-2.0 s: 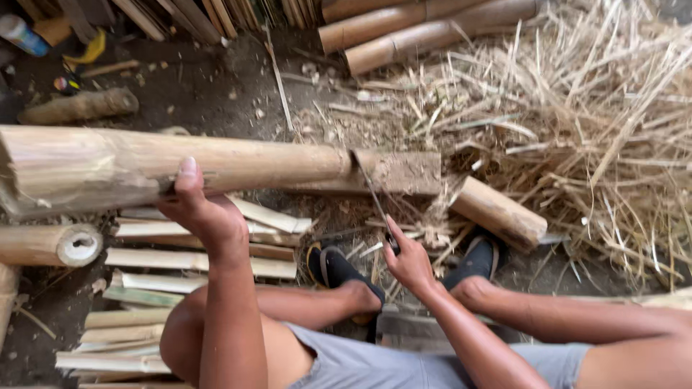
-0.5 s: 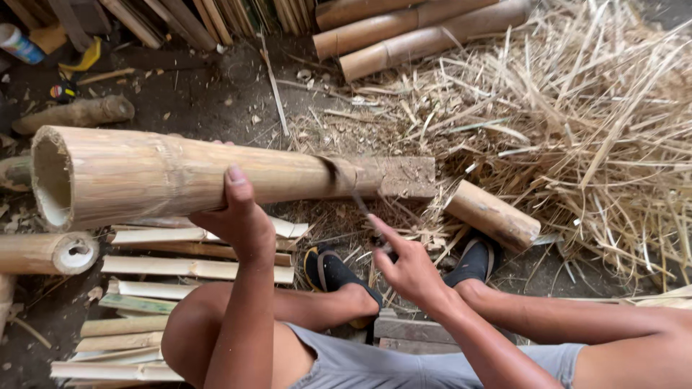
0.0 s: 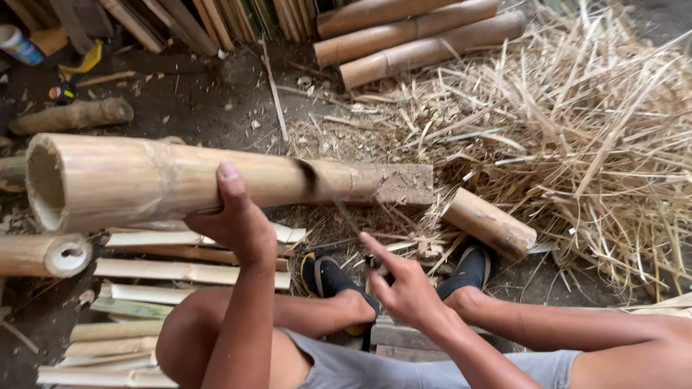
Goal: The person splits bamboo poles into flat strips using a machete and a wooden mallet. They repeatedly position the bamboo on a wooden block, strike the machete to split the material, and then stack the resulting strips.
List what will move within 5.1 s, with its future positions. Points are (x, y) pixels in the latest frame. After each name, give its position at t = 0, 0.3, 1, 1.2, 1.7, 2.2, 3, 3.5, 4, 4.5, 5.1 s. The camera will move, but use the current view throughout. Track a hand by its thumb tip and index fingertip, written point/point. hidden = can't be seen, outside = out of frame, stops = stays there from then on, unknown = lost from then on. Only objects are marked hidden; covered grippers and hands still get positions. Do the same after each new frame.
machete: (344, 214) (389, 210) (386, 211) (318, 226) (315, 227) (349, 214) (387, 173) (378, 159) (358, 173) (350, 147) (358, 171)
long bamboo pole section: (195, 180) (203, 186) (215, 169) (201, 199) (198, 199) (206, 191) (306, 107) (350, 130) (342, 122) (342, 116) (351, 128)
left hand: (226, 170)/(194, 181) (218, 169)/(184, 176) (248, 181)/(197, 168) (231, 198)/(185, 173) (220, 194)/(183, 175) (213, 179)/(163, 189) (340, 146)/(283, 107) (373, 165)/(327, 120) (357, 157)/(319, 119) (359, 152)/(321, 126) (361, 167)/(328, 125)
right hand: (377, 270)/(372, 229) (392, 244)/(393, 215) (400, 257)/(401, 231) (366, 282)/(360, 242) (362, 286)/(356, 250) (372, 256)/(371, 220) (398, 234)/(400, 214) (391, 258)/(403, 238) (381, 264)/(391, 242) (381, 243)/(394, 234) (395, 259)/(412, 246)

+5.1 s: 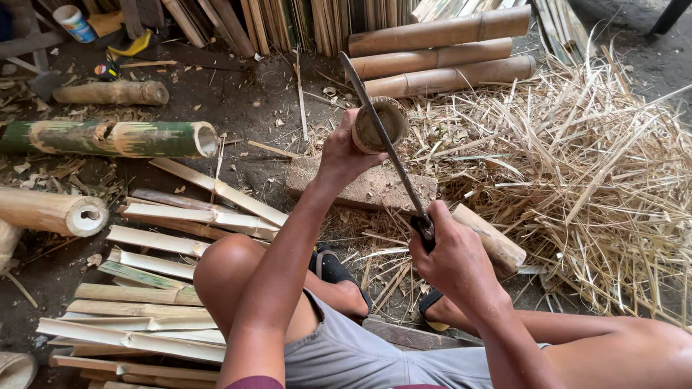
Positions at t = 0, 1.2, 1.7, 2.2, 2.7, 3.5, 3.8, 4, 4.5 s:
machete: (389, 151) (414, 148) (496, 120) (566, 157) (428, 102) (312, 77) (337, 61) (360, 64) (368, 67)
short bamboo mallet: (490, 239) (490, 239) (490, 239) (490, 239) (495, 186) outside outside outside outside
long bamboo pole section: (378, 126) (329, 134) stops
right hand: (413, 232)/(430, 223) (420, 218)/(439, 209) (519, 143)/(501, 140) (490, 280)/(506, 245) (510, 206)/(486, 206) (369, 52)/outside (391, 23)/outside (388, 56)/outside (392, 71)/outside

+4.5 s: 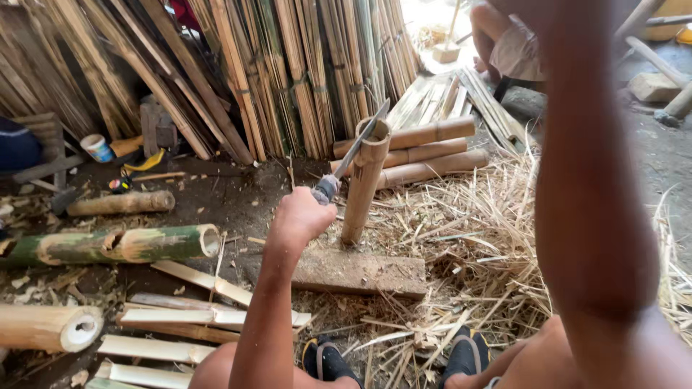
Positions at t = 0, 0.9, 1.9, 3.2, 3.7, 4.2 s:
machete: (351, 155) (320, 154) (355, 209) (340, 240) (328, 209) (324, 203)
short bamboo mallet: (338, 36) (323, 66) (351, 154) (333, 196) (381, 144) (432, 89)
left hand: (323, 213)/(317, 216) (308, 203)/(301, 203) (350, 186)/(346, 192) (346, 222)/(332, 231) (312, 242)/(305, 244) (304, 242)/(298, 242)
right hand: (371, 156)/(382, 78) (358, 157)/(356, 77) (371, 157)/(373, 93) (351, 224)/(347, 168) (399, 132)/(425, 65) (415, 114)/(451, 74)

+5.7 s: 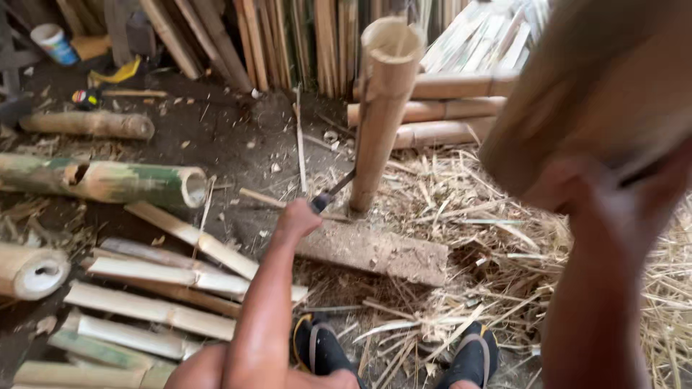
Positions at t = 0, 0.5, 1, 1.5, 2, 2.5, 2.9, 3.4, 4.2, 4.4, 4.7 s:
machete: (341, 185) (333, 187) (332, 184) (340, 189) (351, 184) (370, 191) (387, 197) (384, 212) (392, 183) (388, 172) (335, 175)
short bamboo mallet: (589, 97) (413, 130) (402, 140) (483, 81) (467, 191) (464, 260) stops
long bamboo pole section: (381, 113) (381, 113) (381, 113) (381, 113) (381, 113) (314, 181) (361, 143) (395, 159) outside outside outside
left hand: (320, 215)/(315, 218) (307, 219)/(298, 215) (308, 216)/(302, 214) (304, 220)/(298, 220) (301, 209)/(293, 207) (353, 188)/(343, 183) (365, 154)/(336, 115) (351, 157)/(348, 125) (355, 198)/(341, 197) (355, 204)/(333, 203) (343, 208)/(329, 206)
right hand: (473, 161)/(572, 65) (406, 169)/(442, 117) (396, 180)/(425, 123) (423, 142)/(464, 89) (452, 211)/(488, 187) (356, 211)/(345, 220) (399, 202)/(398, 207) (395, 252)/(400, 253) (400, 256)/(405, 250) (390, 267)/(403, 245) (359, 281)/(372, 252)

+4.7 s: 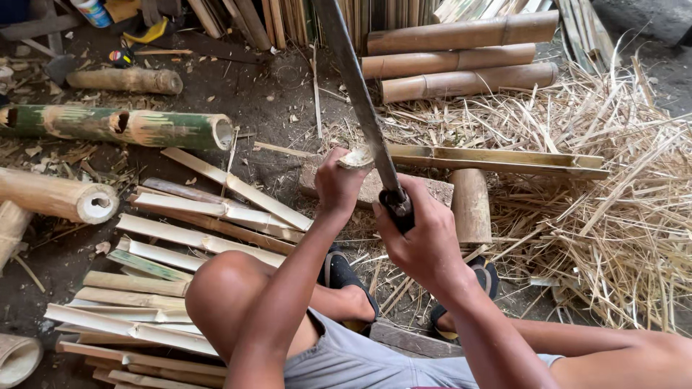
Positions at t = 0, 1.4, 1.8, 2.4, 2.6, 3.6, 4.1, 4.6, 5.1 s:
machete: (362, 108) (392, 56) (426, 48) (435, 138) (406, 185) (383, 158) (218, 269) (233, 237) (487, 157)
long bamboo pole section: (355, 161) (378, 122) (427, 134) (461, 105) (417, 103) (279, 123) (134, 317) (137, 308) hidden
split bamboo half: (492, 162) (492, 162) (492, 162) (492, 162) (492, 162) (492, 162) (492, 162) (492, 162) (545, 141)
left hand: (367, 160)/(353, 158) (305, 45)/(294, 23) unknown
right hand: (379, 207)/(392, 181) (431, 129)/(439, 112) (441, 123)/(457, 106) (456, 176)/(463, 168) (412, 191)/(422, 176) (371, 201)/(383, 193) (244, 296)/(251, 269) (256, 274)/(260, 260) (458, 177)/(466, 180)

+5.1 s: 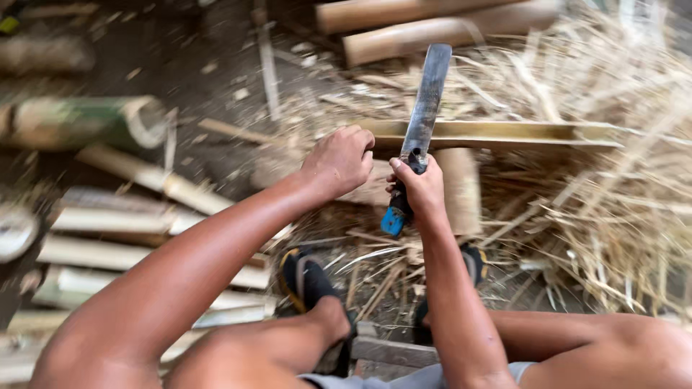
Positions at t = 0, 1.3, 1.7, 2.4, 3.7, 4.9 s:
machete: (421, 132) (310, 126) (220, 196) (254, 182) (311, 163) (341, 252)
split bamboo half: (481, 134) (291, 165) (310, 192) (319, 184) (297, 86) (310, 113)
left hand: (366, 154)/(365, 148) (323, 181)/(286, 143) (327, 198)/(292, 163) (327, 191)/(293, 156) (326, 146)/(256, 78) (348, 114)/(293, 67)
right hand: (391, 163)/(401, 162) (334, 264)/(354, 237) (305, 322)/(301, 284) (332, 315)/(342, 286) (317, 187)/(324, 175) (338, 254)/(344, 238)

